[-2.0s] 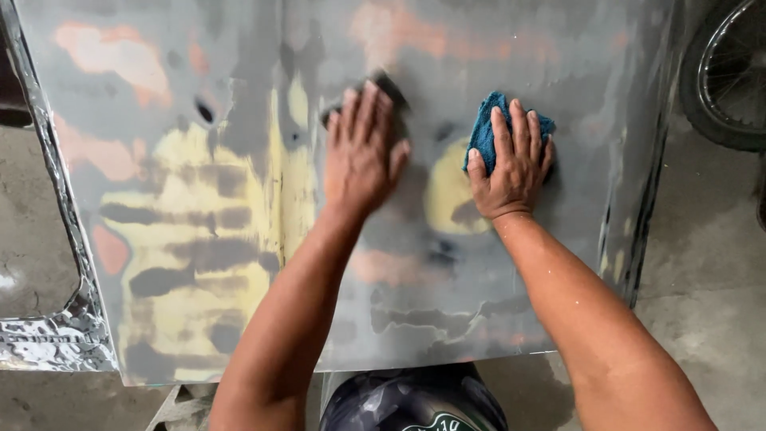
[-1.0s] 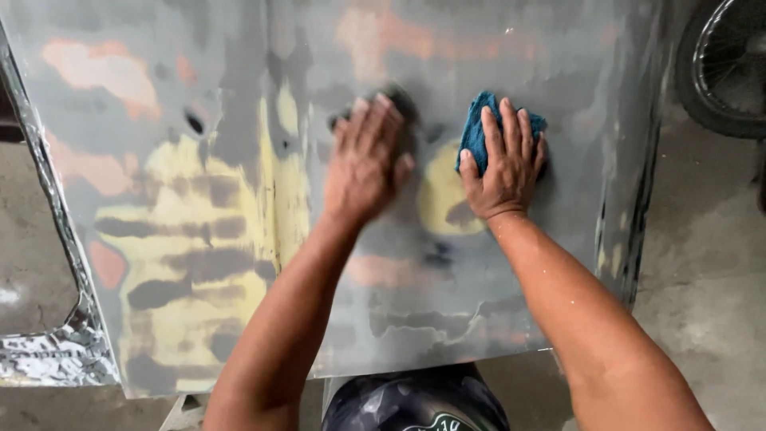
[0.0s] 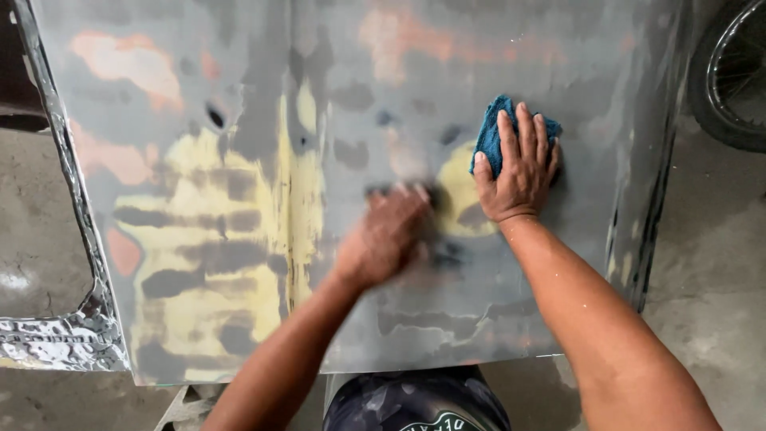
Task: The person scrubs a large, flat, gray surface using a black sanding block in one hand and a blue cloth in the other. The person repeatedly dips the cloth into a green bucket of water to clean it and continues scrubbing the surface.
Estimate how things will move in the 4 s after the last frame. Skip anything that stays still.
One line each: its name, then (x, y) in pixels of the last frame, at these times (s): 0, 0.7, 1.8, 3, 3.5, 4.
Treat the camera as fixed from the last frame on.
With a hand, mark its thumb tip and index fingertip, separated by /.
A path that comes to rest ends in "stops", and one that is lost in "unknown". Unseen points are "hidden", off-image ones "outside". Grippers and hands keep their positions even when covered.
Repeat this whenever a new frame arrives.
black sanding block: (403, 200) (340, 135) (352, 111) (452, 85) (391, 120) (350, 241)
blue cloth: (513, 138) (516, 137) (520, 134) (613, 105) (611, 109) (606, 105)
left hand: (420, 248)/(424, 200) (393, 183)/(365, 136) (408, 150)/(377, 104) (494, 129)/(467, 75) (441, 153)/(404, 107) (396, 260)/(354, 231)
right hand: (478, 155)/(504, 112) (480, 156)/(505, 112) (487, 156)/(510, 113) (580, 127)/(603, 85) (579, 128)/(602, 86) (564, 127)/(596, 83)

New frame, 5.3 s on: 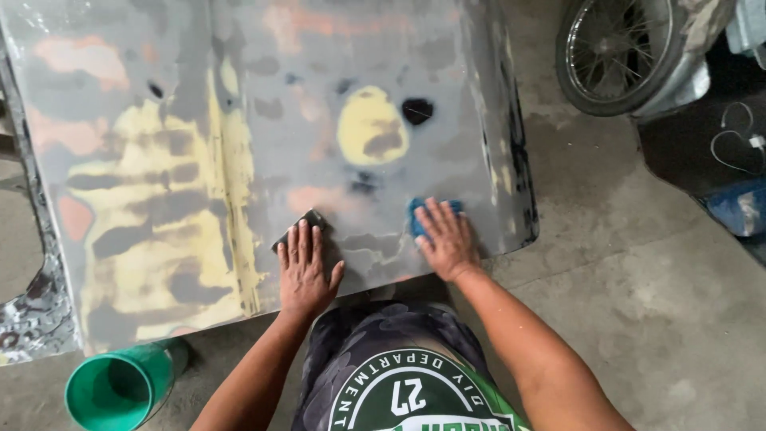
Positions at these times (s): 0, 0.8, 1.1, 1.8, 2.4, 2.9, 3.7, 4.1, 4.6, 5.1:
black sanding block: (299, 233) (441, 197) (474, 202) (475, 190) (468, 61) outside outside outside outside outside
blue cloth: (434, 219) (487, 192) (499, 167) (496, 154) (478, 23) outside outside outside outside outside
left hand: (341, 263)/(314, 226) (478, 229)/(460, 192) (518, 213)/(485, 191) (519, 196)/(488, 176) (514, 56)/(477, 44) outside outside outside outside outside
right hand: (420, 240)/(420, 207) (482, 220)/(470, 192) (502, 193)/(485, 168) (499, 183)/(480, 159) (487, 49)/(465, 32) outside outside outside outside outside

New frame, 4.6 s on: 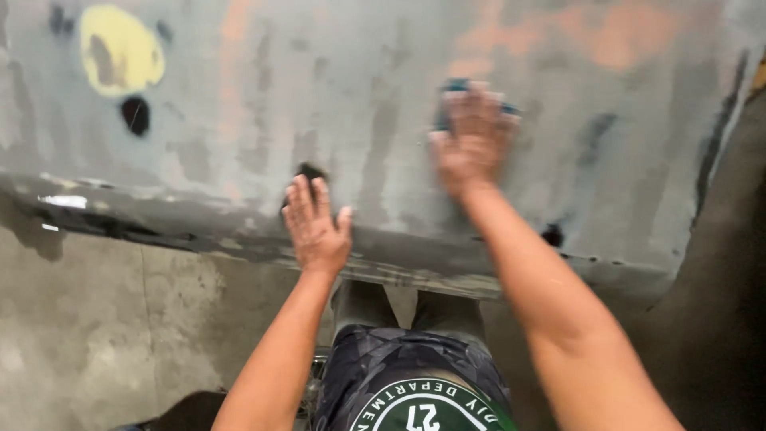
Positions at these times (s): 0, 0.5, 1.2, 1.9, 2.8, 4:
black sanding block: (305, 192) (282, 183) (405, 80) (433, 55) (451, 106) (399, 96)
blue cloth: (473, 110) (473, 173) (584, 90) stops
left hand: (347, 210)/(315, 178) (328, 200)/(294, 171) (438, 122)/(420, 77) (448, 103)/(447, 54) (458, 157)/(461, 101) (421, 141)/(401, 90)
right hand: (437, 139)/(456, 93) (453, 197)/(449, 165) (548, 93)/(596, 61) (549, 98)/(595, 66) stops

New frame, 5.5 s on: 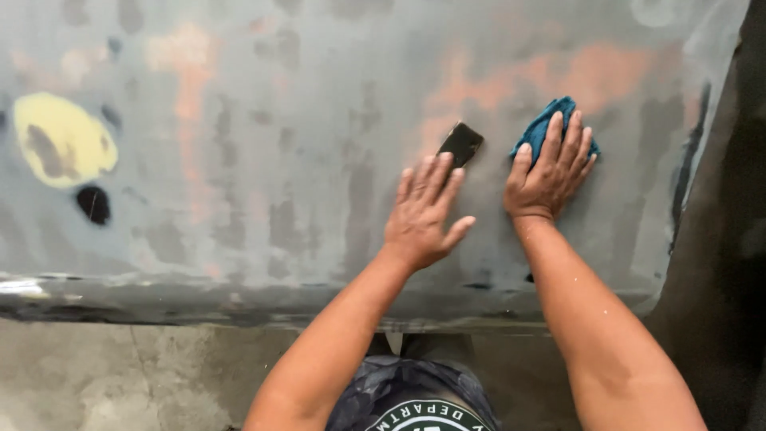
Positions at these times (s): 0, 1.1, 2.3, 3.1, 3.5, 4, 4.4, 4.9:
black sanding block: (450, 158) (470, 130) (511, 112) (443, 85) (382, 109) (447, 45) (397, 157) (455, 141)
blue cloth: (554, 134) (316, 136) (307, 95) stops
left hand: (470, 219)/(455, 168) (334, 145)/(300, 111) (348, 118)/(320, 70) stops
right hand: (524, 147)/(559, 114) (457, 168)/(461, 135) (464, 143)/(504, 105) (418, 157)/(412, 112) (390, 155)/(384, 110) (437, 93)/(438, 56) (409, 192)/(397, 159) (453, 185)/(453, 148)

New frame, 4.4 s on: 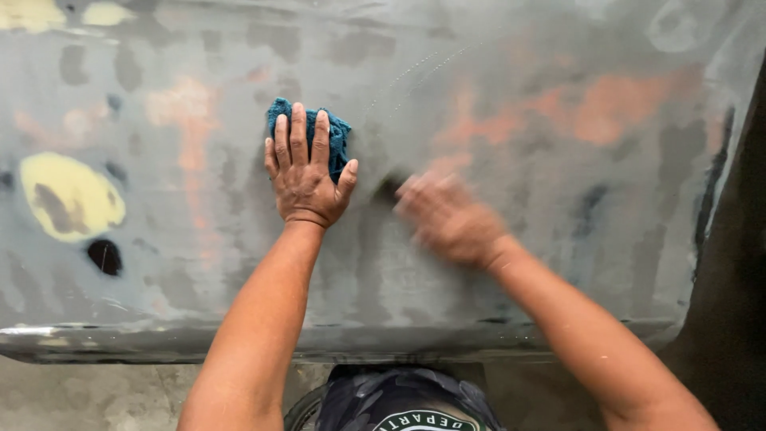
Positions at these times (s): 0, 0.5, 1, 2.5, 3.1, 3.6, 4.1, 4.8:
black sanding block: (405, 195) (464, 176) (431, 200) (418, 144) (396, 46) (368, 52) (476, 3) (554, 102)
right hand: (418, 231)/(404, 198) (464, 221)/(462, 184) (436, 238)/(426, 202) (423, 196)/(410, 156) (388, 105)/(388, 57) (384, 101)/(364, 67) (442, 57)/(456, 7) (492, 162)/(496, 123)

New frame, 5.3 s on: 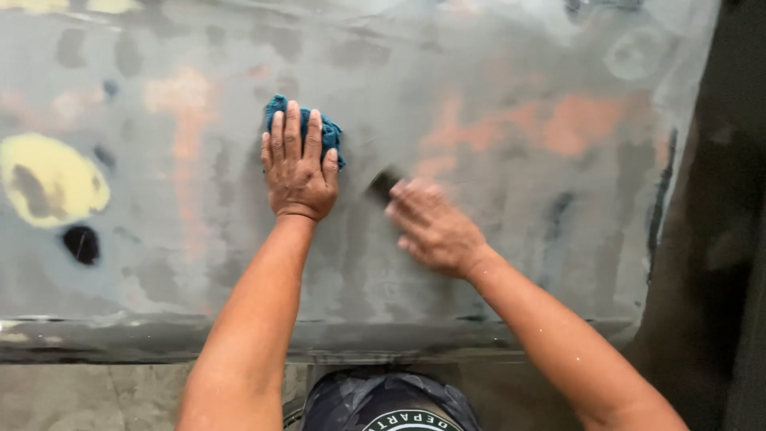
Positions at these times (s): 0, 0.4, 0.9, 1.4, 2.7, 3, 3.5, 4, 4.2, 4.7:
black sanding block: (396, 194) (363, 184) (537, 144) (547, 147) (546, 149) (544, 151) (526, 227) (163, 282) (279, 279) (168, 288)
blue cloth: (303, 134) (302, 133) (299, 134) (355, 50) (190, 236) (389, 277) (152, 292) (95, 265) stops
left hand: (331, 151)/(314, 111) (330, 152)/(313, 113) (329, 153)/(311, 113) (391, 72)/(360, 29) (220, 237)/(174, 221) (410, 308)/(402, 269) (190, 298)/(152, 272) (133, 274)/(89, 243) (131, 279)/(91, 247) (126, 276)/(88, 243)
right hand: (411, 220)/(407, 183) (401, 181)/(393, 147) (484, 189)/(498, 153) (503, 174)/(538, 141) (507, 172)/(534, 144) (510, 171)/(533, 145) (495, 239)/(515, 222) (160, 325)/(163, 278) (267, 309)/(272, 276) (164, 330)/(173, 278)

